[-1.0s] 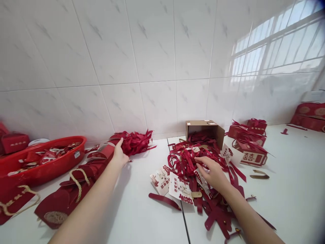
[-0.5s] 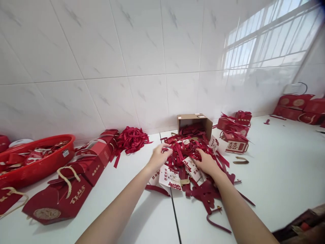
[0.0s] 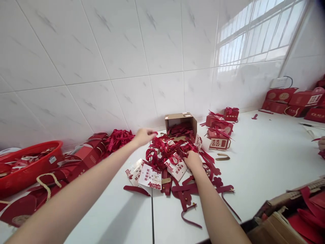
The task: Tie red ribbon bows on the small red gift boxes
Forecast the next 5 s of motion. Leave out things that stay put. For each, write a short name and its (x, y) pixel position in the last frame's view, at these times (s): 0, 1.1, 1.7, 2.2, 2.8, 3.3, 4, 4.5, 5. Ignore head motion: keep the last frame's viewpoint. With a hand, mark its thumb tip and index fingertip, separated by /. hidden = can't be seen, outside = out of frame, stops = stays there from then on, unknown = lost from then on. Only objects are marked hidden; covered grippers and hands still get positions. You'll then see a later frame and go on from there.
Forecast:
bundle of long red ribbons: (159, 149) (167, 147) (167, 150) (124, 119) (135, 178) (132, 174) (134, 177) (125, 113) (51, 193)
left hand: (157, 137)/(157, 136) (167, 140)/(164, 136) (171, 143)/(170, 139) (139, 102)/(134, 94) (149, 155)/(147, 153) (142, 147)/(141, 146) (148, 156)/(147, 155) (140, 98)/(141, 97) (95, 145)/(96, 137)
right hand: (185, 157)/(185, 156) (197, 136)/(193, 137) (183, 140)/(177, 141) (190, 153)/(190, 152) (193, 140)/(193, 141) (193, 102)/(194, 106) (205, 109)/(204, 112) (176, 113)/(176, 116) (148, 153)/(145, 145)

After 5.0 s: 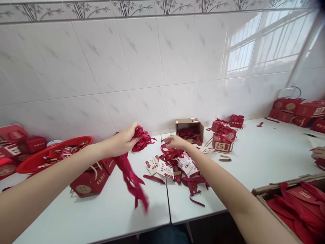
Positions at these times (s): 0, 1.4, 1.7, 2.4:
bundle of long red ribbons: (127, 163) (134, 161) (128, 159) (134, 161)
left hand: (145, 140)/(143, 135) (146, 146)/(141, 146) (135, 144)/(140, 139) (143, 141)/(138, 146)
right hand: (167, 149)/(163, 143) (168, 146)/(170, 146) (179, 152)/(180, 151) (170, 132)/(170, 133)

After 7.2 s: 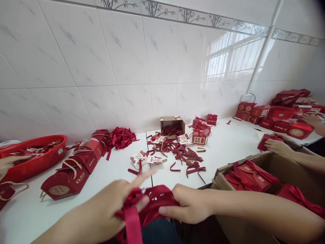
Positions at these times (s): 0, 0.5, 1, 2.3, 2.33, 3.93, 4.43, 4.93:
bundle of long red ribbons: (145, 207) (118, 171) (105, 154) (104, 160) stops
small open cardboard box: (173, 125) (173, 125) (173, 125) (173, 125) (173, 125) (173, 125) (171, 125) (171, 107)
white card with red print: (154, 160) (154, 160) (154, 160) (118, 150) (117, 150) (171, 158) stops
white card with red pattern: (183, 140) (183, 140) (183, 140) (154, 138) (155, 136) (176, 140) stops
right hand: (157, 218)/(165, 226) (171, 208)/(166, 198) (178, 213)/(172, 210) (158, 136)/(156, 132) (160, 133)/(157, 129) (178, 132)/(183, 131) (179, 124)/(182, 124) (184, 104)/(186, 110)

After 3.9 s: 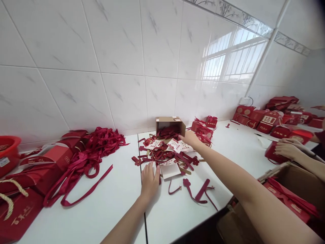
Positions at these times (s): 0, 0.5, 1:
small open cardboard box: (171, 127) (169, 127) (172, 105)
left hand: (158, 168)/(155, 163) (152, 175)/(151, 168) (149, 170)/(142, 165)
right hand: (180, 137)/(185, 136) (179, 127)/(183, 127) (189, 102)/(191, 110)

